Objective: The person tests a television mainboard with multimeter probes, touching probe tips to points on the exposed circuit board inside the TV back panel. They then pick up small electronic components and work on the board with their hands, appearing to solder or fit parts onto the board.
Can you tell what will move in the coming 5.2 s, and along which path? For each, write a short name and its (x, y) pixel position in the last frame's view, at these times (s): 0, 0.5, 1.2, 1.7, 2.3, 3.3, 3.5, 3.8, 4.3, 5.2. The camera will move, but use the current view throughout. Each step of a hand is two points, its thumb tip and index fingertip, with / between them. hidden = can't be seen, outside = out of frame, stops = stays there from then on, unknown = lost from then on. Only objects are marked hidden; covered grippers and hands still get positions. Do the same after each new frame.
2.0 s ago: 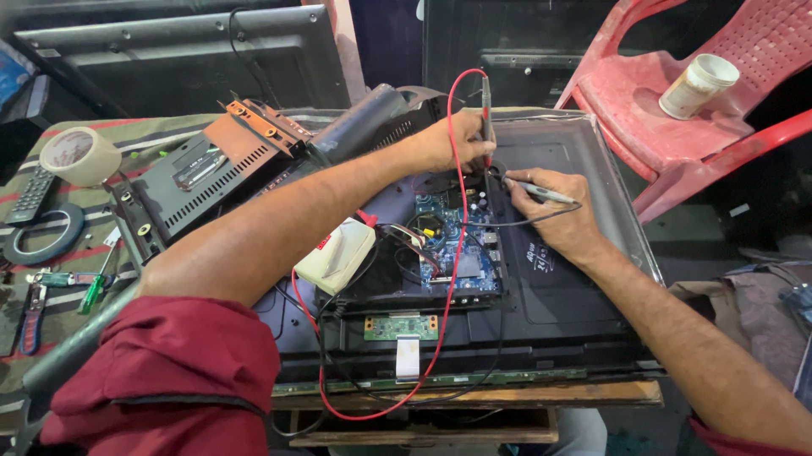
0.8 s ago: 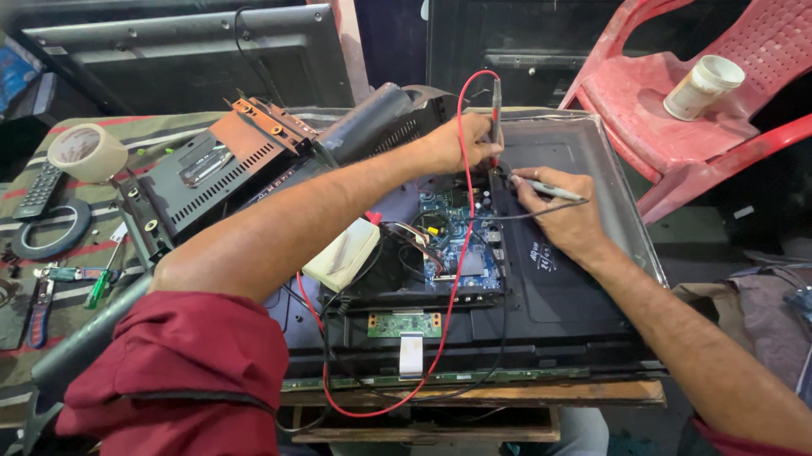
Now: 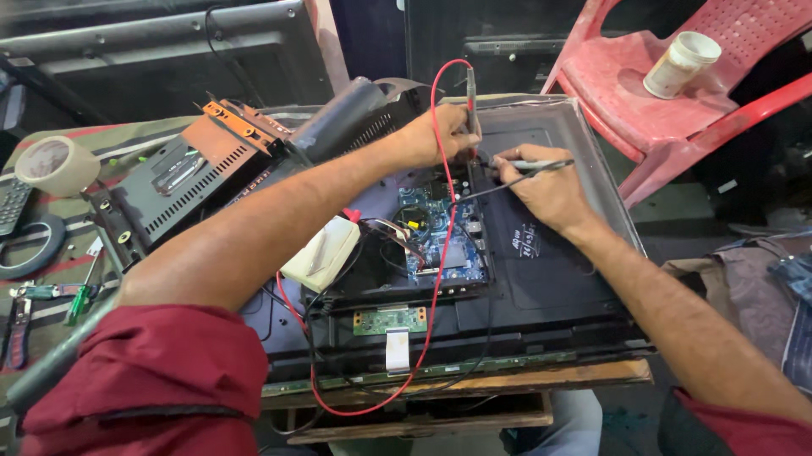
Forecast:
grey multimeter probe with red lead: (472, 110) (480, 109) (489, 108) (498, 108) (498, 109) (557, 124) (543, 147) (514, 190) stops
grey multimeter probe with black lead: (533, 165) (523, 160) (528, 151) (529, 150) (529, 156) (579, 127) (543, 153) (513, 196) (513, 199) (509, 204)
small black component: (482, 160) (482, 160) (482, 160) (482, 160) (482, 160) hidden hidden hidden (439, 183) (437, 184)
left hand: (478, 140)/(476, 140) (480, 143)/(478, 139) (489, 143)/(486, 136) (492, 146)/(491, 136) (495, 145)/(492, 132) (487, 155)/(491, 140) (460, 159)/(469, 156) (458, 152)/(458, 144) (456, 172)/(458, 152) (444, 175)/(445, 167)
right hand: (500, 163)/(497, 161) (496, 165)/(499, 160) (497, 160)/(502, 155) (495, 162)/(508, 158) (493, 163)/(508, 161) (554, 125)/(553, 124) (543, 156)/(544, 147) (524, 197)/(528, 188) (522, 205)/(525, 193) (523, 206)/(523, 193)

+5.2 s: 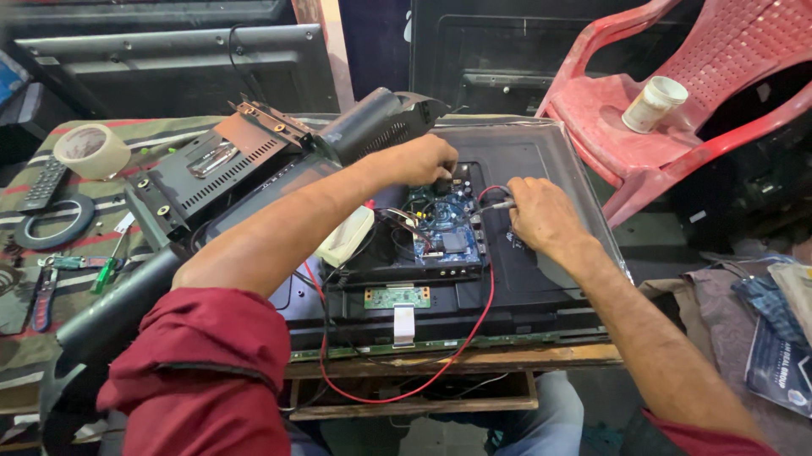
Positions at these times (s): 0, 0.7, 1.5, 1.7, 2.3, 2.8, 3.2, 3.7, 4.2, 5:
grey multimeter probe with red lead: (513, 195) (514, 198) (512, 194) (514, 203) (528, 218) stops
grey multimeter probe with black lead: (504, 205) (506, 206) (521, 215) (518, 233) (526, 230) stops
small black component: (441, 184) (440, 183) hidden hidden (458, 266) (465, 262) (452, 260) (448, 257) (453, 247) (451, 248)
left hand: (447, 178)/(448, 172) (451, 158)/(445, 165) (433, 206)/(435, 199) (428, 239)/(440, 230) (453, 249)/(463, 237) (455, 257)/(461, 244) (447, 252)/(448, 247) (445, 247)/(440, 243) (450, 236)/(452, 232) (445, 239)/(447, 242)
right hand: (516, 206)/(516, 196) (515, 208)/(517, 196) (529, 215)/(516, 186) (516, 237)/(513, 197) (461, 269)/(463, 259) (481, 247)/(471, 249) (473, 248)/(461, 249) (465, 246)/(458, 240) (470, 234)/(460, 239) (467, 235)/(457, 239)

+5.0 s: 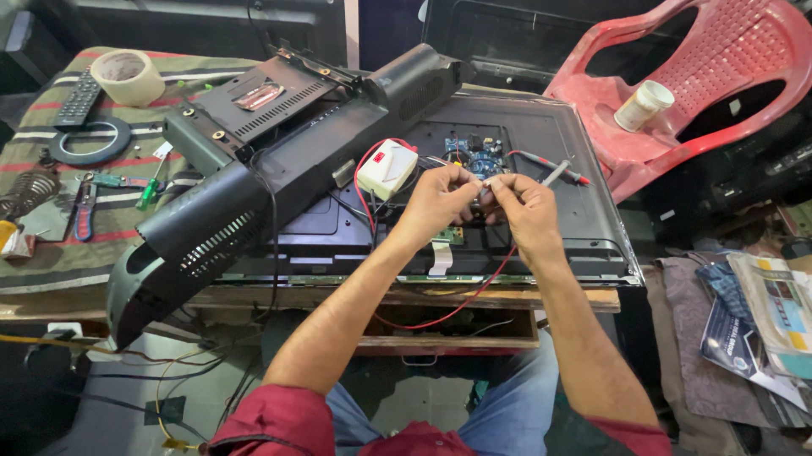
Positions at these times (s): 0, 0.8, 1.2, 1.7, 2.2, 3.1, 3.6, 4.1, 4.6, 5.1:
grey multimeter probe with black lead: (554, 174) (554, 174) (554, 174) (554, 174) (548, 183) (565, 247) (561, 247) (557, 230) (557, 230) (548, 236)
small black component: (485, 191) (489, 231) (490, 239) hidden hidden hidden hidden hidden hidden hidden
left hand: (476, 186)/(476, 191) (484, 224)/(479, 221) (484, 229)/(478, 227) (469, 233)/(472, 229) (467, 232)/(470, 232) (473, 232)/(476, 230) stops
right hand: (496, 183)/(486, 188) (491, 235)/(495, 226) (492, 244)/(497, 233) (567, 208)/(565, 194) (558, 193)/(549, 183) (571, 240)/(566, 239) (528, 247)/(545, 239) (527, 232)/(542, 225) (526, 232)/(540, 225) (518, 237)/(533, 230)

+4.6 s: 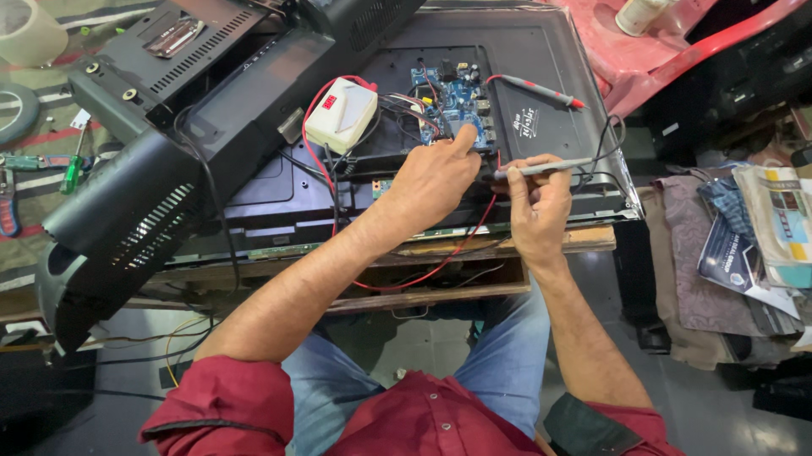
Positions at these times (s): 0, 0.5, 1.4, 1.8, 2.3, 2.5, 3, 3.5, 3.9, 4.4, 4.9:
grey multimeter probe with red lead: (540, 90) (540, 90) (540, 90) (554, 94) (567, 77) (547, 61) outside (453, 110) (439, 145) (449, 154) (450, 155)
grey multimeter probe with black lead: (546, 167) (536, 175) (532, 165) (531, 165) (526, 168) stops
left hand: (459, 175)/(460, 174) (459, 177)/(460, 175) (461, 178)/(461, 175) (528, 101)/(534, 92) (543, 74)/(553, 58) unknown
right hand: (512, 171)/(527, 161) (503, 177)/(519, 168) (496, 174)/(512, 162) (493, 176)/(509, 161) (491, 178)/(507, 163) stops

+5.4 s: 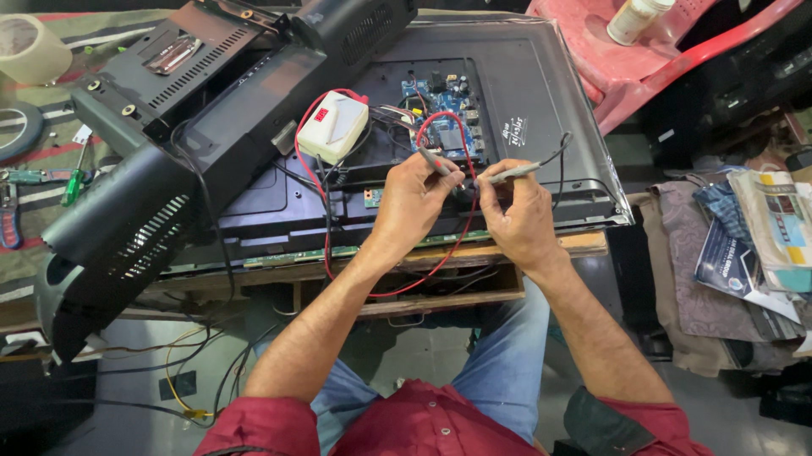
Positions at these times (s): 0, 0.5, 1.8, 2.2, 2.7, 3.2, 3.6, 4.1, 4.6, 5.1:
grey multimeter probe with black lead: (513, 171) (513, 172) (513, 173) (514, 170) (519, 163) (520, 162) (521, 162) (526, 161) stops

